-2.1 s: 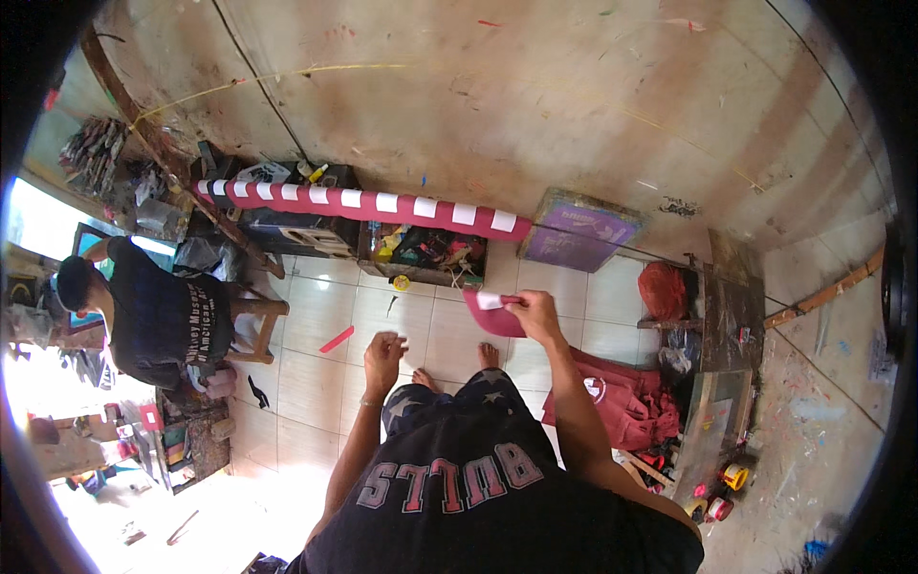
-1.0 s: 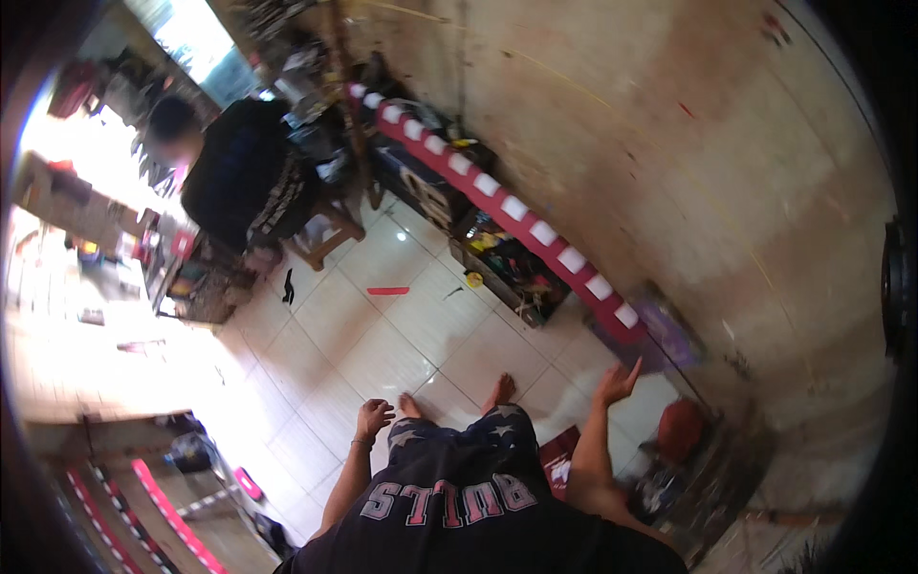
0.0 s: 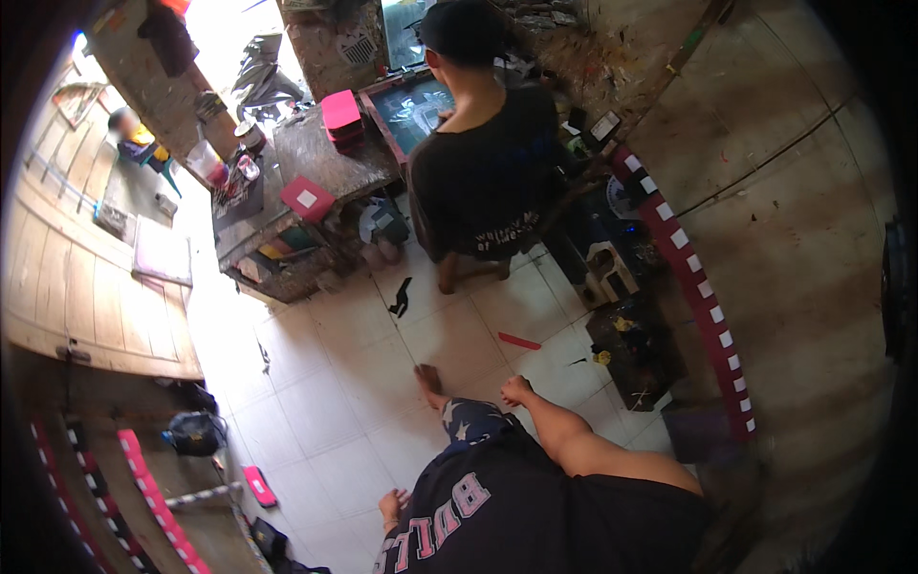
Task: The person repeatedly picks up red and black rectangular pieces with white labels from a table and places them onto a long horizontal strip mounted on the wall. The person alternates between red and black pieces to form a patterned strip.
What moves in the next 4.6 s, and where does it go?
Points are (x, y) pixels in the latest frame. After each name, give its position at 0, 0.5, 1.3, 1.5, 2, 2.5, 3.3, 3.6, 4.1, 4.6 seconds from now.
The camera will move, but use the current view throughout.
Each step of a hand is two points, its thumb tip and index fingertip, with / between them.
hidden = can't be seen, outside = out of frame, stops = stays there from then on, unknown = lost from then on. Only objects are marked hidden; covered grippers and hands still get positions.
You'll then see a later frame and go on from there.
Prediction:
red piece with white label: (307, 198) (307, 198) (307, 198) (304, 198) (225, 237) (214, 241) (227, 227) (260, 206) (332, 254) (487, 358)
red piece with white label: hidden hidden (390, 105) (390, 105) (390, 105) (390, 105) (302, 177) (311, 193) (356, 393) (437, 489)
left hand: (400, 490)/(401, 488) (312, 434)/(317, 434) (239, 373)/(244, 378) (232, 324)/(238, 330) (225, 241)/(232, 239) (206, 243)/(212, 243) (214, 230)/(219, 235) (253, 201)/(255, 205) (334, 245)/(339, 241) (483, 345)/(500, 337)
right hand: (502, 390)/(502, 393) (400, 303)/(399, 308) (329, 227)/(337, 236) (315, 220)/(314, 223) (226, 251)/(230, 249) (313, 237)/(316, 238) (332, 208)/(336, 205) (340, 224)/(345, 224) (396, 429)/(404, 432) (439, 501)/(450, 502)

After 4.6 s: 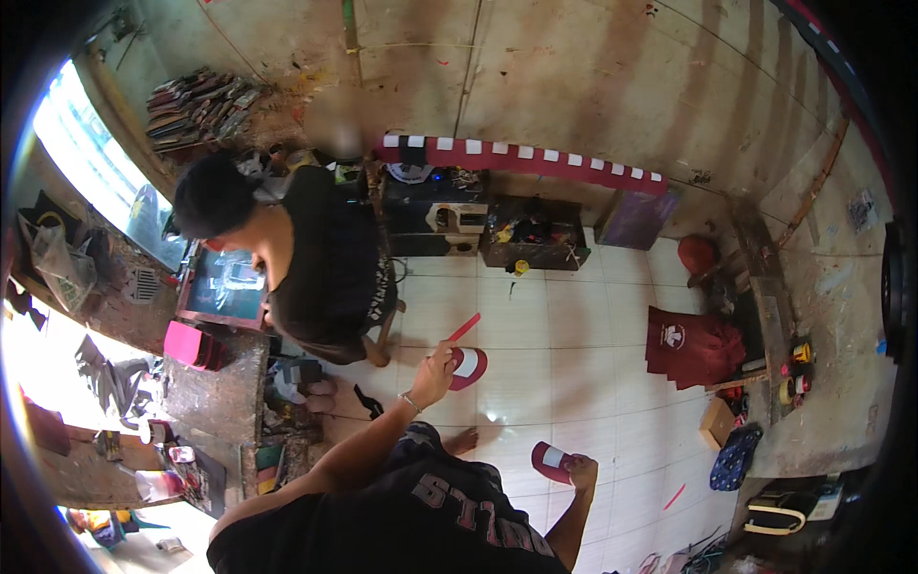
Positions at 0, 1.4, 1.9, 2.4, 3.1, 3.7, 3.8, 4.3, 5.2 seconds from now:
red piece with white label: (465, 366) (589, 241) (615, 238) (664, 209) (688, 176) (678, 187) stops
red piece with white label: (554, 461) (670, 178) stops
left hand: (452, 363)/(453, 346) (587, 231)/(581, 232) (611, 233)/(606, 234) (652, 218)/(647, 213) (612, 308)/(607, 312) (639, 310)/(633, 317) (635, 314)/(628, 322) (615, 387)/(613, 391) (549, 497)/(549, 495)
right hand: (565, 464)/(571, 455) (675, 188)/(673, 179) (677, 198)/(678, 190) (672, 211)/(664, 197) (692, 184)/(690, 177) (684, 189)/(681, 185) (688, 190)/(687, 186) (643, 289)/(642, 290) (492, 368)/(494, 370)

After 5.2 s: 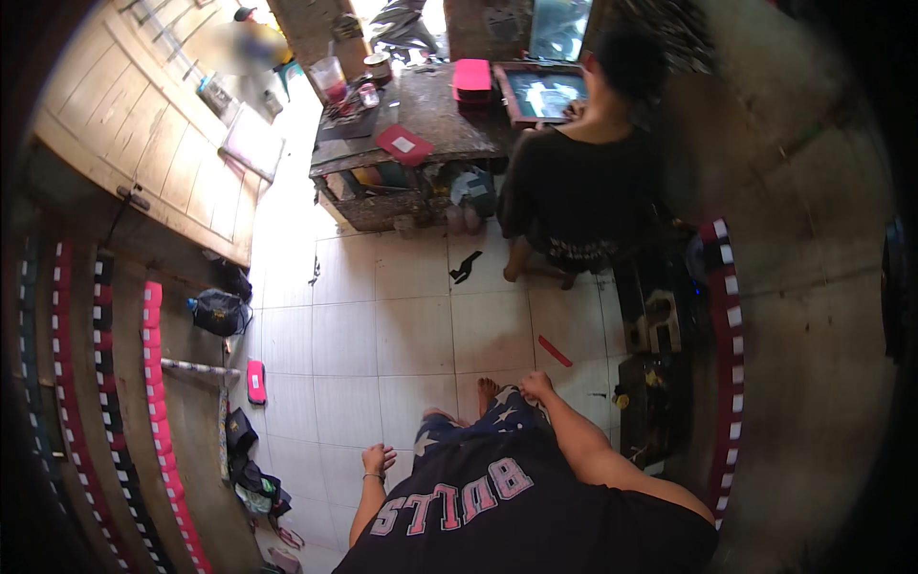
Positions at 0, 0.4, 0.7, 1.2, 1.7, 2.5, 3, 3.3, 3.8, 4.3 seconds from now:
red piece with white label: (403, 145) (403, 145) (403, 145) (403, 149) (343, 146) (315, 148) (334, 143) (384, 138) (433, 183) (550, 340)
red piece with white label: hidden (559, 126) (559, 126) (559, 126) (559, 126) (441, 168) (431, 149) (431, 168) (413, 337) (450, 457)
left hand: (382, 444)/(385, 444) (373, 405)/(372, 409) (307, 323)/(311, 327) (298, 268)/(301, 275) (333, 162)/(342, 164) (299, 148)/(304, 148) (323, 134)/(329, 137) (372, 132)/(376, 134) (441, 173)/(446, 169) (545, 321)/(552, 320)
right hand: (521, 380)/(520, 382) (480, 275)/(478, 279) (439, 248)/(439, 253) (419, 176)/(420, 181) (341, 158)/(339, 162) (453, 155)/(458, 155) (442, 146)/(445, 147) (442, 164)/(446, 166) (426, 364)/(432, 369) (459, 476)/(460, 476)

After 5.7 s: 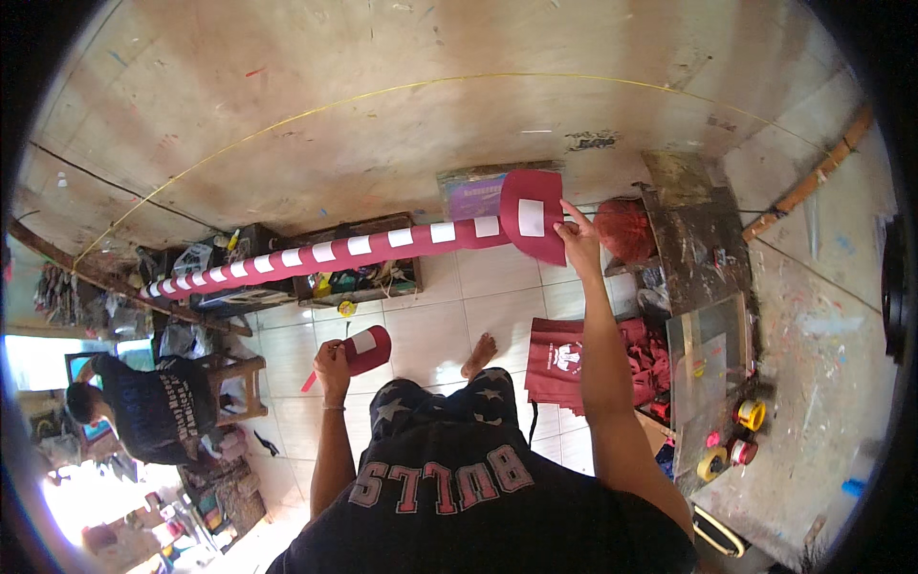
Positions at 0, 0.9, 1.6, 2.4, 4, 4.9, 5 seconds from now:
red piece with white label: (366, 347) (442, 331) (570, 234) (561, 216) stops
left hand: (341, 346)/(340, 344) (411, 339)/(412, 333) (449, 356)/(447, 352) (434, 419)/(434, 416) (357, 537)/(359, 533) outside outside
right hand: (557, 227)/(558, 209) (464, 326)/(458, 295) (589, 247)/(590, 233) (594, 239)/(600, 224) (246, 456)/(249, 456) (215, 490)/(220, 488) (214, 490)/(219, 488)

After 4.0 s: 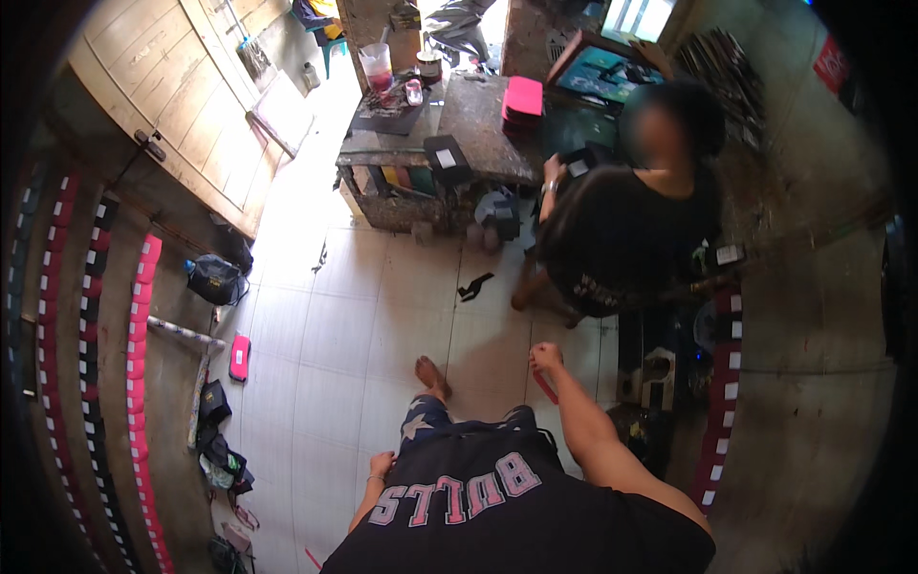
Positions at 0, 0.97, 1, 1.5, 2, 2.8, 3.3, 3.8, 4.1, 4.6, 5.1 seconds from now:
black piece with white label: (446, 159) (446, 159) (446, 159) (415, 148) (376, 160) (399, 128) (444, 209) (473, 384) (513, 489) (585, 566) outside
black piece with white label: (578, 166) (578, 166) (578, 166) (578, 166) (578, 166) (483, 159) (432, 345) (329, 457) (349, 507) outside outside
left hand: (386, 450)/(389, 449) (302, 295)/(304, 302) (300, 290)/(302, 297) (343, 188)/(349, 198) (359, 158)/(367, 163) (388, 124)/(383, 131) (444, 192)/(450, 190) (492, 372)/(504, 368) (528, 474)/(539, 477) (599, 561)/(603, 560) outside
right hand: (531, 351)/(528, 354) (452, 212)/(450, 218) (452, 210)/(449, 215) (404, 171)/(405, 172) (428, 192)/(432, 197) (489, 179)/(490, 187) (434, 373)/(435, 381) (315, 466)/(313, 469) (345, 505)/(338, 505) outside outside

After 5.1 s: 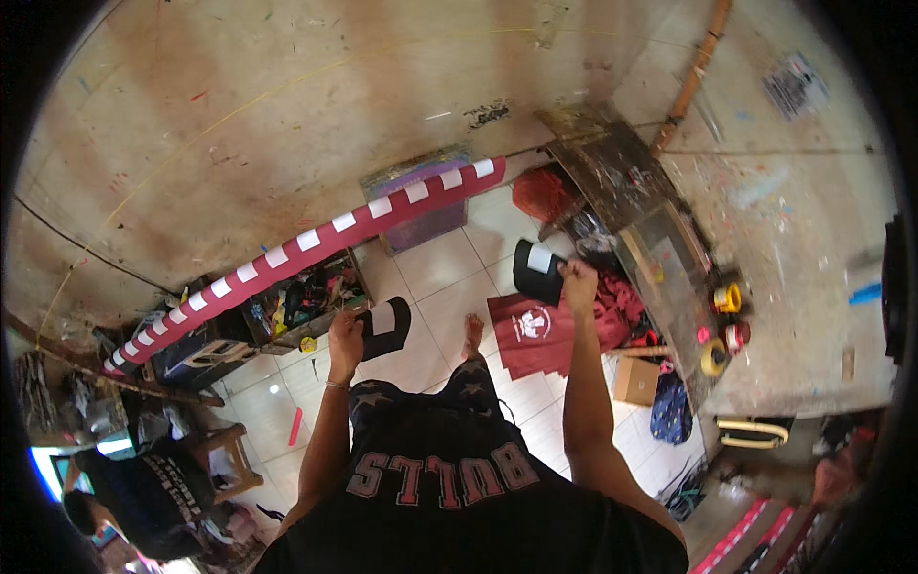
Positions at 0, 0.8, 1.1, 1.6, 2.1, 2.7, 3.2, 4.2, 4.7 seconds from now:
black piece with white label: (383, 324) (412, 322) (429, 290) (460, 259) (542, 171) (531, 168) (541, 155) hidden hidden
black piece with white label: (539, 268) (513, 164) (510, 158) (510, 158) (510, 158) (510, 158) (510, 158) hidden hidden
left hand: (363, 319)/(359, 314) (392, 324)/(387, 324) (409, 294)/(406, 291) (442, 272)/(432, 259) (427, 325)/(425, 325) (432, 364)/(431, 366) (430, 435)/(429, 433) (404, 557)/(405, 552) outside
right hand: (566, 269)/(568, 276) (523, 165)/(520, 155) (525, 185)/(535, 167) (489, 248)/(475, 234) (566, 166)/(561, 159) (553, 159)/(548, 146) (490, 297)/(493, 296) (267, 474)/(270, 473) (271, 512)/(275, 512)

